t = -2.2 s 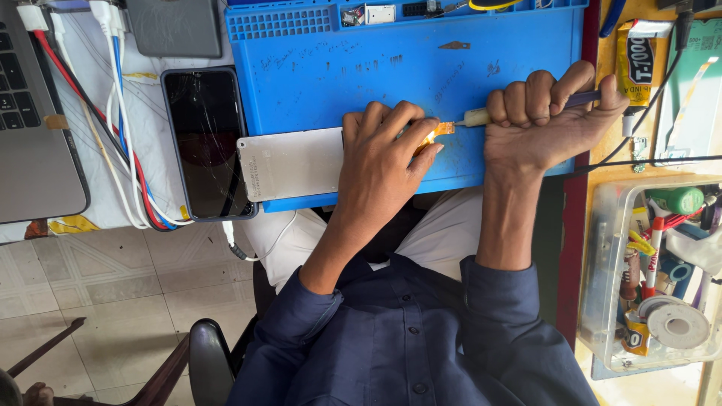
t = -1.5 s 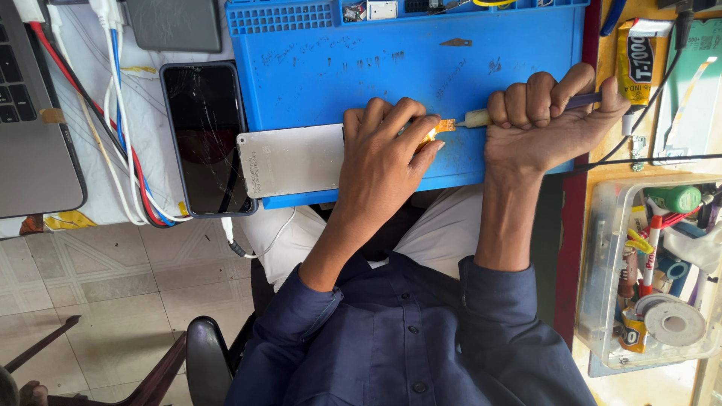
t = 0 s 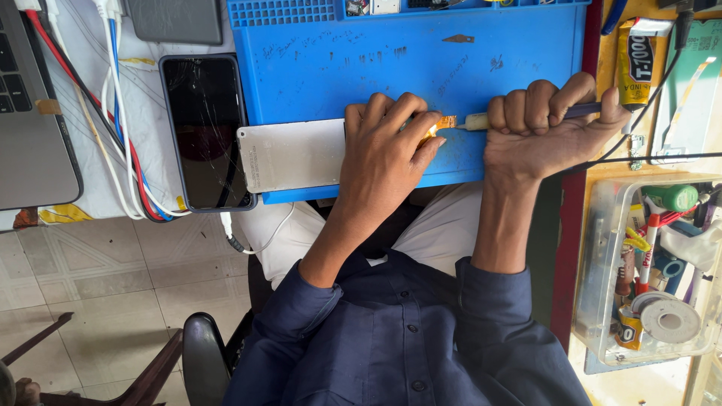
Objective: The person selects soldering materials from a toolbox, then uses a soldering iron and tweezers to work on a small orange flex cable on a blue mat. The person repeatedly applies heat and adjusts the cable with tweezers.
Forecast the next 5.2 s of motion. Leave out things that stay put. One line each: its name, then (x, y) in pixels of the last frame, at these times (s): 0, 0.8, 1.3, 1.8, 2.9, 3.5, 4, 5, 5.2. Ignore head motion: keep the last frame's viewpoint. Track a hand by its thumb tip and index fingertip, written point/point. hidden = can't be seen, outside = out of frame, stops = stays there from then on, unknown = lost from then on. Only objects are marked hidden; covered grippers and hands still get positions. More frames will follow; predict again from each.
phone display panel with orange flex cable: (327, 151) (327, 151) (328, 151) (328, 151) (334, 149) (345, 144) stops
flux syringe with purple plunger: (535, 115) (536, 112) (537, 111) (536, 113) (547, 118) (539, 84) (526, 82) (521, 84) (521, 86)
left hand: (445, 142)/(439, 121) (445, 143)/(438, 120) (445, 143)/(439, 120) (445, 141)/(439, 120) (450, 141)/(444, 119) (457, 136)/(450, 114) stops

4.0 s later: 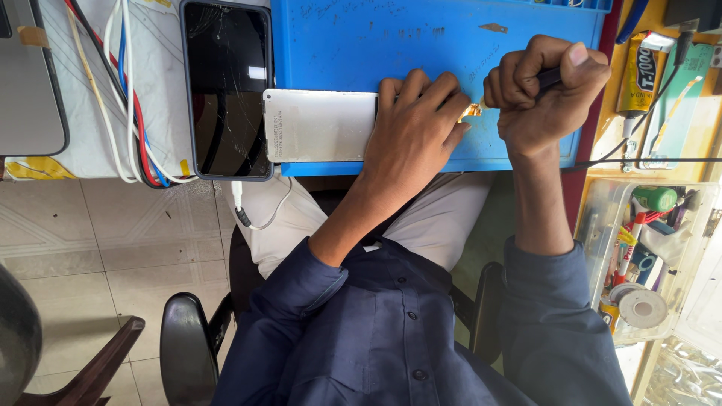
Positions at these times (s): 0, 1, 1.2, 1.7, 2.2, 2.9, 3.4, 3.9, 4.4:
phone display panel with orange flex cable: (353, 126) (354, 124) (354, 124) (354, 123) (344, 126) (337, 131) (340, 131) (346, 129) (351, 127)
flux syringe with purple plunger: (540, 81) (535, 83) (536, 85) (607, 97) (575, 108) (547, 106) (550, 105) (557, 93) (559, 83)
right hand: (597, 47)/(542, 103) (586, 49)/(541, 102) (586, 53)/(539, 104) outside/(626, 106) (669, 96)/(607, 114) (627, 88)/(576, 107) (630, 87)/(578, 105) (660, 66)/(573, 100) (651, 55)/(567, 95)

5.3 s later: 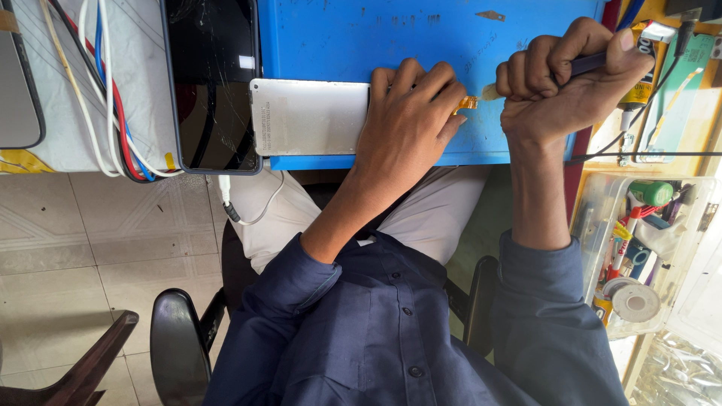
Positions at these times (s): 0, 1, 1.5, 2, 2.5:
phone display panel with orange flex cable: (345, 118) (346, 115) (344, 114) (330, 116) (300, 110)
flux syringe with purple plunger: (557, 73) (572, 81) (582, 86) (572, 82) (672, 282)
left hand: (465, 122)/(455, 100) (463, 118)/(455, 100) (462, 117)/(454, 97) (443, 119)/(441, 96) (410, 130)/(412, 92)
right hand: (648, 43)/(564, 86) (677, 62)/(581, 97) (684, 81)/(605, 100) (603, 84)/(610, 70) (644, 262)/(664, 275)

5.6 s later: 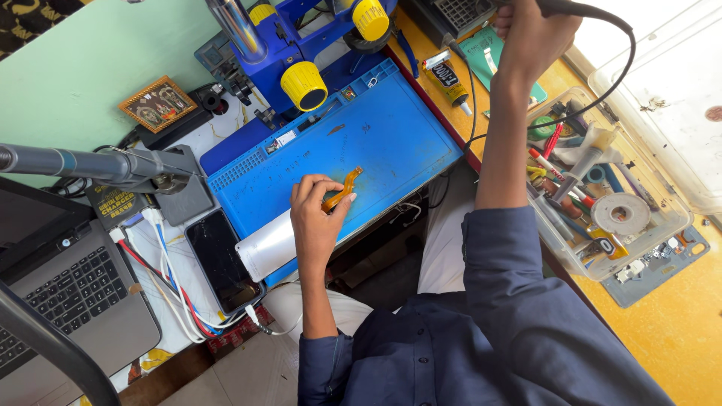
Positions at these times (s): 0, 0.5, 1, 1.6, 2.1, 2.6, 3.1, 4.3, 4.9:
phone display panel with orange flex cable: (284, 236) (285, 237) (290, 237) (298, 236) stops
corded soldering iron: (539, 6) hidden hidden (410, 218) (410, 213) (403, 204) stops
left hand: (355, 197)/(340, 191) (357, 199)/(342, 194) (361, 197)/(346, 191) (365, 193)/(349, 189) (368, 192)/(354, 171) (370, 194)/(358, 174) (369, 195)/(360, 178) stops

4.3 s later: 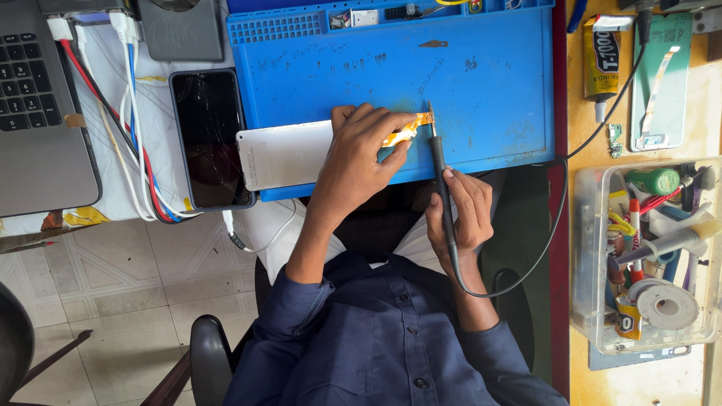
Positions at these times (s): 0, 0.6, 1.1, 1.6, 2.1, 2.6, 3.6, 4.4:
corded soldering iron: (440, 168) (439, 168) (439, 168) (439, 167) (439, 167) (436, 161) (431, 149) (432, 148)
left hand: (411, 142)/(413, 122) (412, 142)/(414, 123) (412, 143)/(414, 124) (413, 143)/(415, 124) (413, 144)/(415, 124) (413, 144)/(415, 124) (405, 132)/(389, 110) (404, 130)/(387, 111)

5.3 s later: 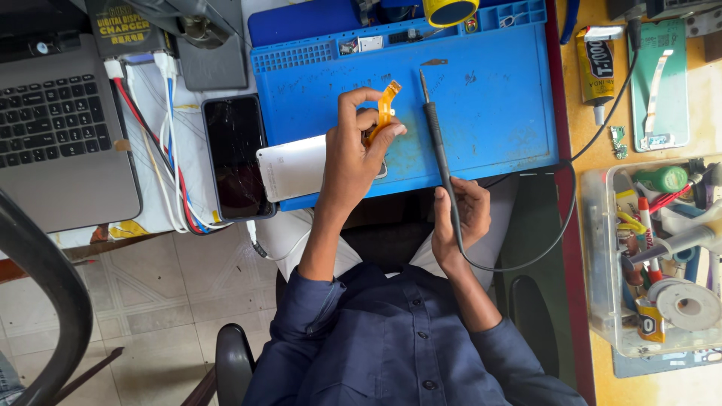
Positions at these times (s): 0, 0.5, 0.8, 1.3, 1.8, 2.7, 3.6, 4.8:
phone display panel with orange flex cable: (319, 165) (312, 164) (313, 164) (316, 161) (293, 161) (289, 155) (290, 128) (271, 127)
left hand: (398, 122)/(378, 98) (382, 113)/(364, 102) (384, 113)/(366, 106) (399, 131)/(386, 108) (357, 147)/(351, 127) (340, 172)/(326, 118) (334, 153)/(330, 91) (339, 111)/(331, 88)
right hand: (441, 188)/(455, 180) (426, 192)/(461, 176) (420, 203)/(450, 189) (385, 245)/(388, 241) (361, 261)/(367, 253) (388, 278)/(394, 266) (390, 275)/(395, 261) (503, 310)/(515, 309)

